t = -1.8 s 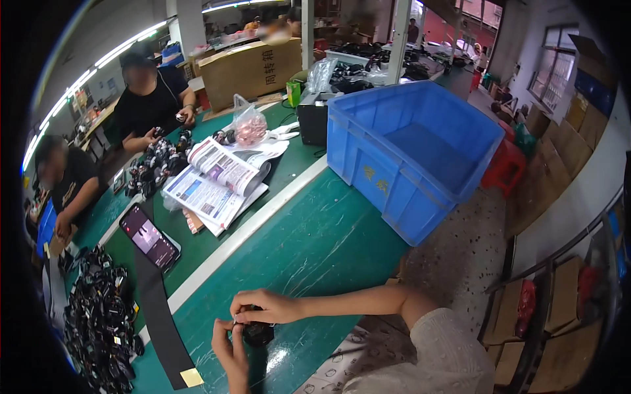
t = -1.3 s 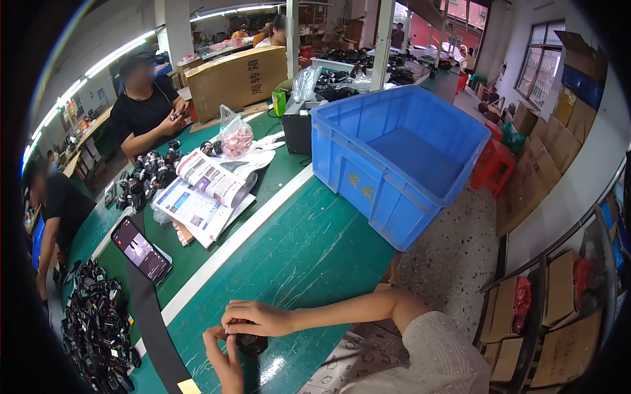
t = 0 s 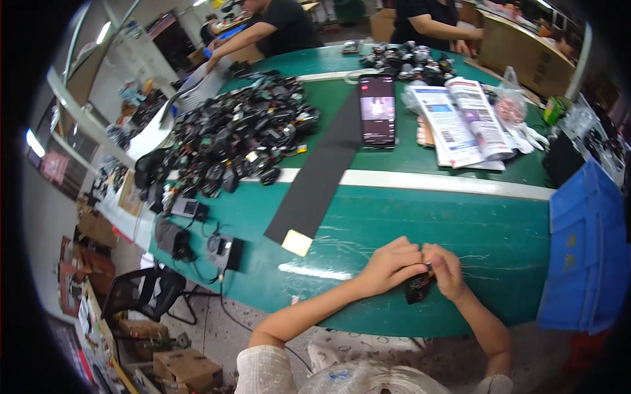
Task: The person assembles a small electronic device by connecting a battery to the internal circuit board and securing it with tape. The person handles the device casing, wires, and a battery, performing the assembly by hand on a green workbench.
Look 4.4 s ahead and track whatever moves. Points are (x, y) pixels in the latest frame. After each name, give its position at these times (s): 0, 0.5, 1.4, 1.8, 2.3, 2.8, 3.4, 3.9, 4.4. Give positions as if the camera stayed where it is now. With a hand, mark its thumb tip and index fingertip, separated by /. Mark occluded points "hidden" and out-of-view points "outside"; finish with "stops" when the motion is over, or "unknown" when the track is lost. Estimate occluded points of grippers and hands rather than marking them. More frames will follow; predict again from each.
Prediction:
small battery with yellow tape: (428, 265) (431, 256) (435, 272) (432, 277) (424, 260) stops
left hand: (424, 272)/(414, 270) (425, 268)/(413, 264) (427, 283)/(419, 277) (427, 287)/(422, 278) (422, 270)/(412, 267) (418, 265)/(413, 261) (415, 259)/(412, 259) (415, 258)/(413, 256) (414, 257)/(410, 254)
right hand: (435, 257)/(427, 265) (440, 235)/(433, 246) (442, 246)/(435, 275) (428, 252)/(430, 274) (426, 251)/(426, 250) (415, 265)/(423, 253) (418, 265)/(421, 248) stops

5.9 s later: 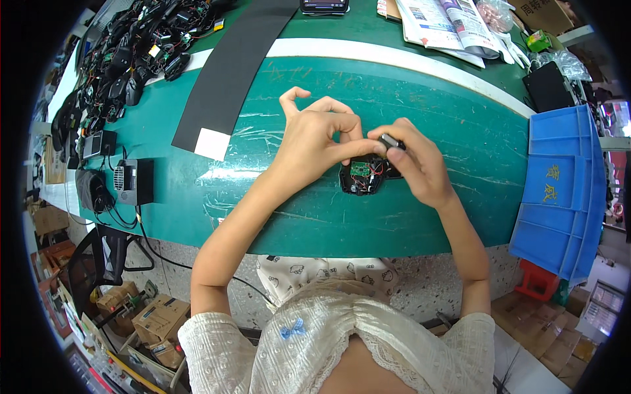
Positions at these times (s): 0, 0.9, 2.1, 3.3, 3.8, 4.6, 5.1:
black plastic device casing with circuit board: (364, 174) (364, 174) (375, 146) (360, 116) (383, 135) (350, 143) (346, 126)
small battery with yellow tape: (390, 143) (396, 141) (416, 115) (416, 131) (363, 189) (375, 173) (385, 160)
left hand: (375, 149)/(347, 151) (350, 111)/(348, 126) (374, 162)/(380, 123) (365, 136)/(357, 90) (366, 160)/(380, 114) (383, 181)/(361, 101) (370, 163)/(354, 72)
right hand: (388, 148)/(377, 136) (387, 148)/(384, 136) (427, 123)/(412, 110) (408, 138)/(406, 125) (430, 105)/(398, 109) (352, 198)/(359, 146) (363, 189)/(409, 123)

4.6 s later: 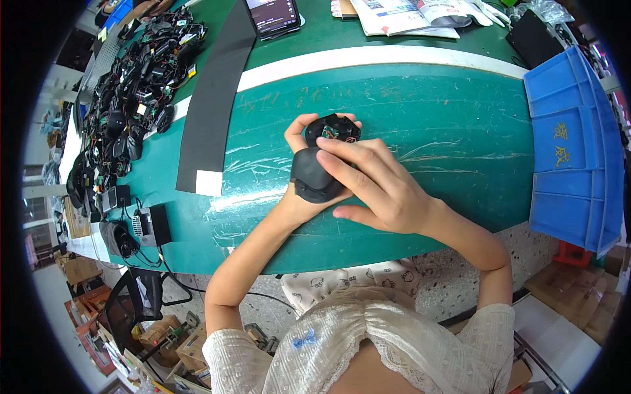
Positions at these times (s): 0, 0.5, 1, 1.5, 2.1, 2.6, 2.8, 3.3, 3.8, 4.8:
black plastic device casing with circuit board: (323, 158) (302, 147) (291, 141) (307, 159) (305, 141) (350, 148) (352, 144) (349, 158) (344, 151) (314, 124)
small battery with yellow tape: (346, 184) (346, 171) (360, 145) (374, 143) (355, 174) (340, 203) (343, 206) (344, 215) (354, 201) (359, 163)
left hand: (366, 187)/(322, 114) (319, 181)/(303, 90) (315, 154)/(276, 94) (352, 174)/(333, 161) (332, 149)/(313, 102) (370, 183)/(350, 132) (376, 187)/(359, 133) (380, 179)/(387, 174) (297, 122)/(363, 122) (249, 116)/(309, 92)
right hand: (335, 211)/(322, 161) (341, 200)/(368, 125) (356, 159)/(362, 133) (376, 154)/(373, 125) (346, 184)/(353, 142) (350, 162)/(354, 121) (366, 128)/(358, 109) (331, 138)/(327, 117) (312, 126)/(311, 125) (354, 173)/(362, 150)

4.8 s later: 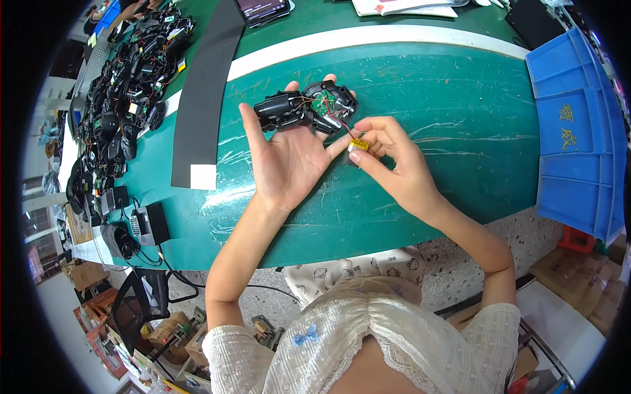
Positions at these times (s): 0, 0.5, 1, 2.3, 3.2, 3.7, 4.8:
black plastic device casing with circuit board: (307, 107) (302, 112) (306, 117) (308, 128) (307, 136) (310, 135) (319, 133)
small battery with yellow tape: (358, 147) (373, 125) (382, 119) (374, 105) (379, 110) (373, 113) (363, 116)
left hand: (238, 104)/(300, 75) (235, 123)/(289, 78) (241, 132)/(296, 82) (238, 140)/(322, 86) (262, 145)/(344, 95) (263, 145)/(345, 98) (260, 141)/(340, 104)
right hand: (353, 157)/(360, 133) (377, 136)/(384, 107) (382, 129)/(382, 108) (377, 117)/(382, 101) (379, 120)/(381, 104) (376, 126)/(379, 107) (376, 129)/(375, 113)

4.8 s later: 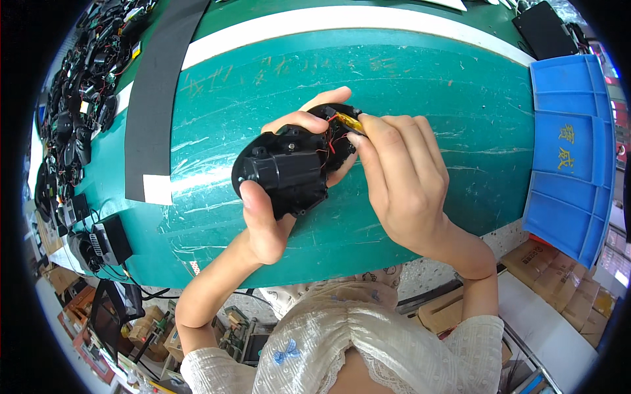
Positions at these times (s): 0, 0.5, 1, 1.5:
black plastic device casing with circuit board: (293, 163) (295, 149) (292, 165) (293, 165)
left hand: (207, 188)/(323, 112) (228, 161)/(319, 105) (204, 191)/(321, 117) (227, 185)/(323, 117)
right hand: (364, 140)/(366, 122) (347, 136)/(359, 116) (355, 138)/(361, 125) (355, 142)/(357, 125)

